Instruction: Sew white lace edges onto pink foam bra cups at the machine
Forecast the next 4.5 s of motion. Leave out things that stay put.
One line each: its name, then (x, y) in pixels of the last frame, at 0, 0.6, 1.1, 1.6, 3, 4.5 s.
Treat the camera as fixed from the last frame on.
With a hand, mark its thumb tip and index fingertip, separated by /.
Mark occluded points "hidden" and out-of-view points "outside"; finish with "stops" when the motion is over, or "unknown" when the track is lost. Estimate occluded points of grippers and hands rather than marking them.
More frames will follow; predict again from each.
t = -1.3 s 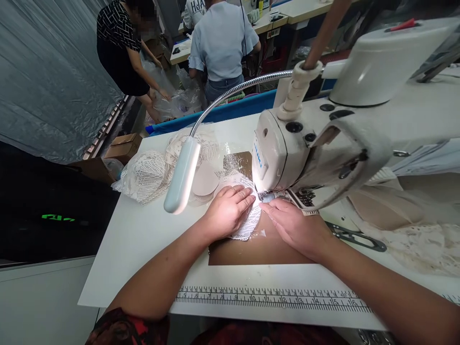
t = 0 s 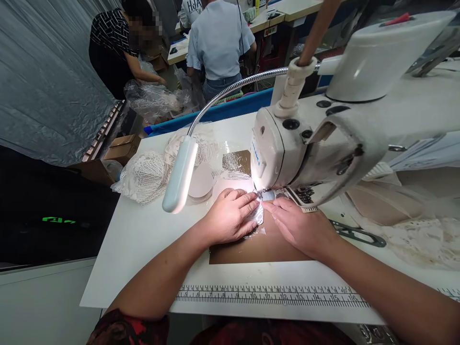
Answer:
pink foam bra cup with white lace: (237, 203) (236, 199) (236, 199) (237, 199) (235, 198) (226, 211)
left hand: (258, 223)/(261, 203) (249, 210)/(244, 218) (253, 231)/(253, 220) (254, 231)/(261, 220) (256, 217)/(260, 205) (255, 216)/(254, 208)
right hand: (281, 212)/(264, 204) (272, 228)/(260, 224) (273, 229)/(261, 224) (273, 233)/(263, 229) (278, 227)/(267, 228) (278, 214)/(264, 209)

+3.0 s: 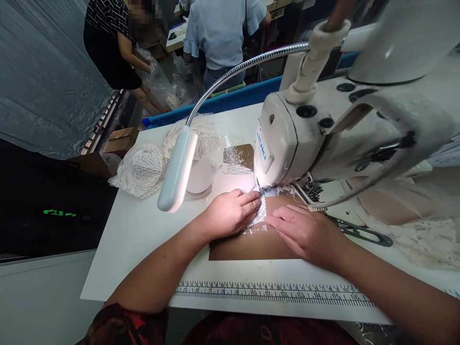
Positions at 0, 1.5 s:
pink foam bra cup with white lace: (236, 195) (227, 208)
right hand: (280, 225)/(269, 226) (281, 212)/(266, 206)

